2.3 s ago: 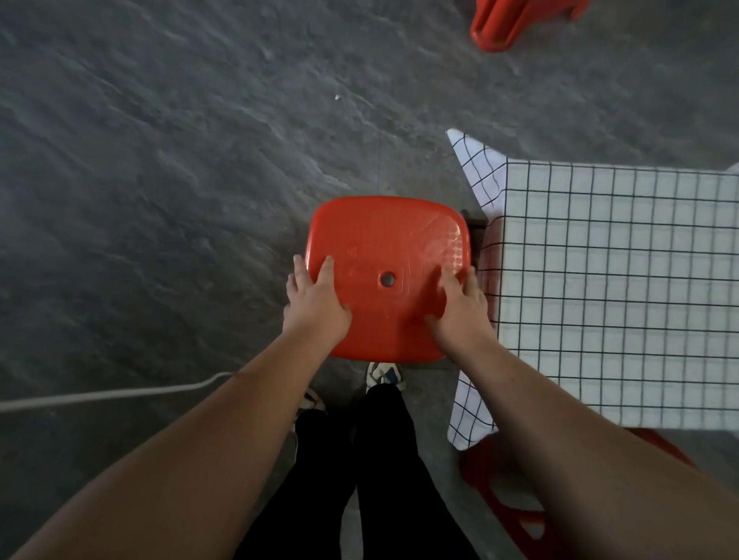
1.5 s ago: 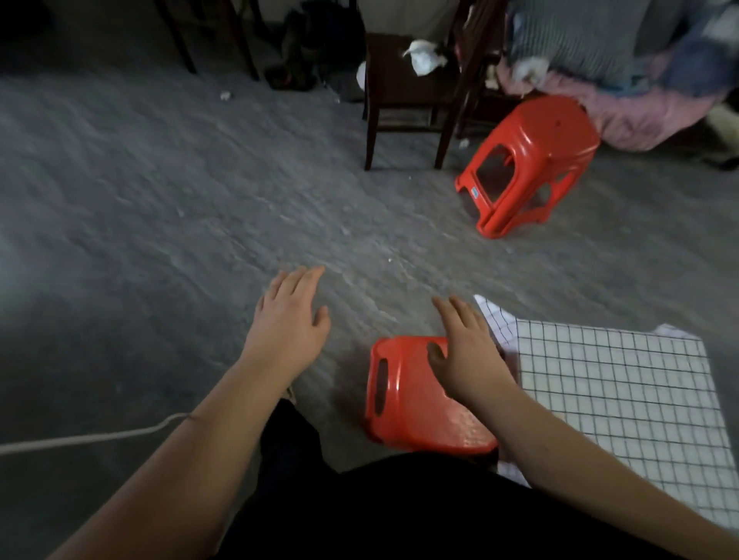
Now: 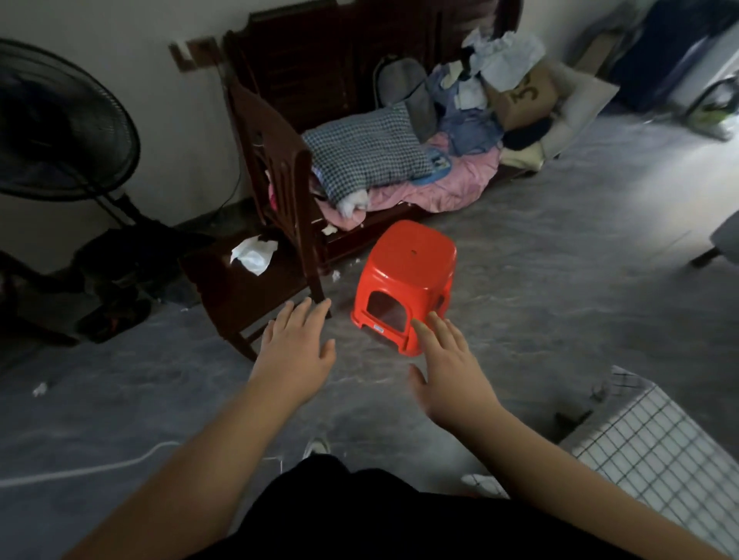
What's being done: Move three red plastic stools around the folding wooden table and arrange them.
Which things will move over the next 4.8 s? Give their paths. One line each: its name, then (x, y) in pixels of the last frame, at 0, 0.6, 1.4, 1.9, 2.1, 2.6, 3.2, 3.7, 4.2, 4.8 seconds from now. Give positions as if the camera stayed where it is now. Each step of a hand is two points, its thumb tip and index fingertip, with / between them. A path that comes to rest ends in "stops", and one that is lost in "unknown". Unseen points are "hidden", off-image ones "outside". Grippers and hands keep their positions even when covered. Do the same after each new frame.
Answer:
red plastic stool: (406, 281) (406, 281) (405, 279) (463, 298) (496, 322) (531, 373) (521, 383) (513, 387) (516, 385) (498, 352)
left hand: (331, 335)/(323, 295) (392, 237)/(394, 213) (399, 262)/(406, 231) (460, 275)/(478, 246) (496, 296)/(526, 270) (547, 345)/(595, 338) (546, 356)/(595, 367) (536, 362)/(582, 382) (535, 356)/(583, 375) (520, 322)/(562, 340)
right hand: (411, 368)/(416, 318) (427, 255)/(440, 241) (417, 268)/(442, 250) (474, 289)/(508, 280) (508, 314)/(547, 314) (545, 366)/(589, 390) (534, 370)/(565, 406) (519, 374)/(542, 411) (521, 370)/(544, 407) (504, 331)/(521, 362)

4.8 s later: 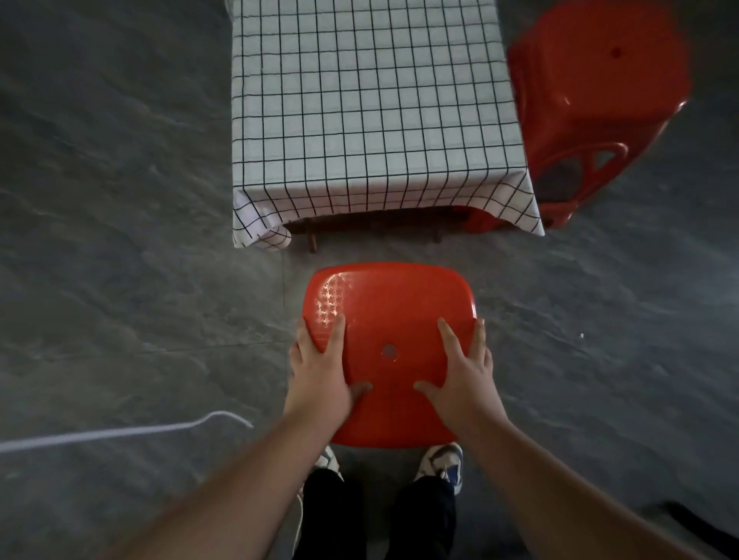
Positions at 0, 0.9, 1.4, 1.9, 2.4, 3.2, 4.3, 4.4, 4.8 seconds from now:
red plastic stool: (595, 104) (595, 104) (595, 104) (595, 104) (595, 104) (595, 104) (595, 104) (595, 104) (581, 88)
red plastic stool: (389, 352) (390, 361) (389, 361) (391, 368) stops
left hand: (370, 382)/(337, 309) (373, 403)/(340, 335) (349, 393)/(324, 328) outside/(122, 370) unknown
right hand: (416, 381)/(446, 312) (416, 397)/(439, 331) (436, 379)/(442, 325) outside/(624, 475) unknown

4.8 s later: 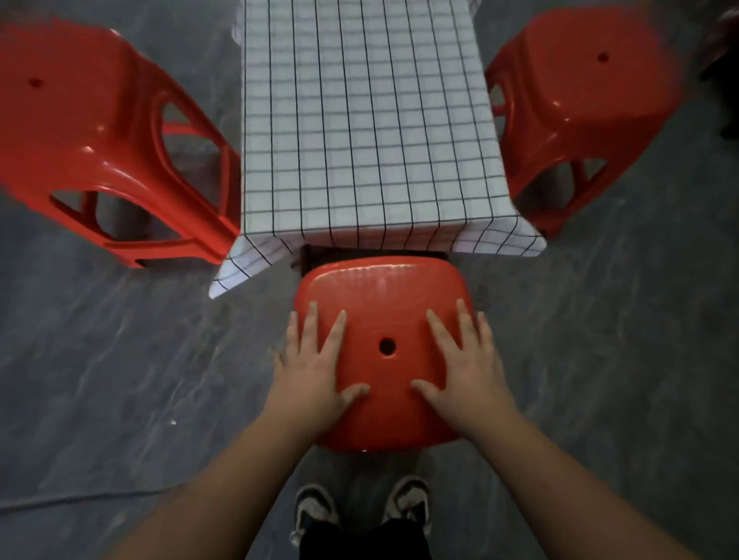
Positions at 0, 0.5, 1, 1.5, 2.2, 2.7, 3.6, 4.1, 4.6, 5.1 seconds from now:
red plastic stool: (387, 349) (389, 351) (398, 395) (407, 450) (406, 449) (408, 452) (400, 423) (396, 420) (399, 431) (389, 442)
left hand: (367, 384)/(340, 309) (377, 390)/(350, 315) (388, 460)/(361, 379) (402, 544)/(372, 456) (405, 551)/(373, 464) (408, 555)/(372, 461) (392, 516)/(367, 424) (390, 517)/(363, 425) (368, 521)/(343, 451) unknown
right hand: (411, 381)/(433, 307) (406, 386)/(429, 312) (422, 454)/(447, 375) (439, 535)/(456, 453) (441, 540)/(457, 461) (442, 541)/(466, 450) (430, 504)/(456, 420) (429, 508)/(455, 422) (455, 535)/(468, 454) unknown

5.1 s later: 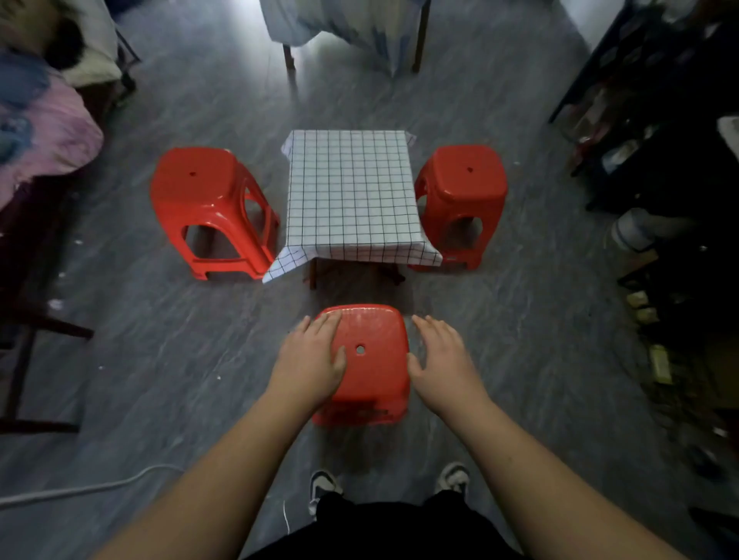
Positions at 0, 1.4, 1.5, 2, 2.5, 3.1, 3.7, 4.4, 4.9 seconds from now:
red plastic stool: (462, 199) (462, 199) (462, 199) (462, 199) (455, 192) (455, 195) (480, 196) (489, 196) (489, 197)
left hand: (341, 347)/(334, 309) (498, 141)/(477, 132) (494, 133)/(472, 126) (497, 143)/(474, 143) (483, 175)/(458, 175) (485, 173)/(461, 178) (511, 174)/(487, 179) (520, 175)/(495, 179) (520, 176)/(495, 182)
right hand: (409, 353)/(416, 315) (545, 118)/(533, 104) (536, 110)/(524, 98) (510, 125)/(491, 121) (481, 163)/(456, 152) (482, 168)/(456, 157) (507, 169)/(479, 158) (517, 170)/(489, 159) (517, 171)/(489, 161)

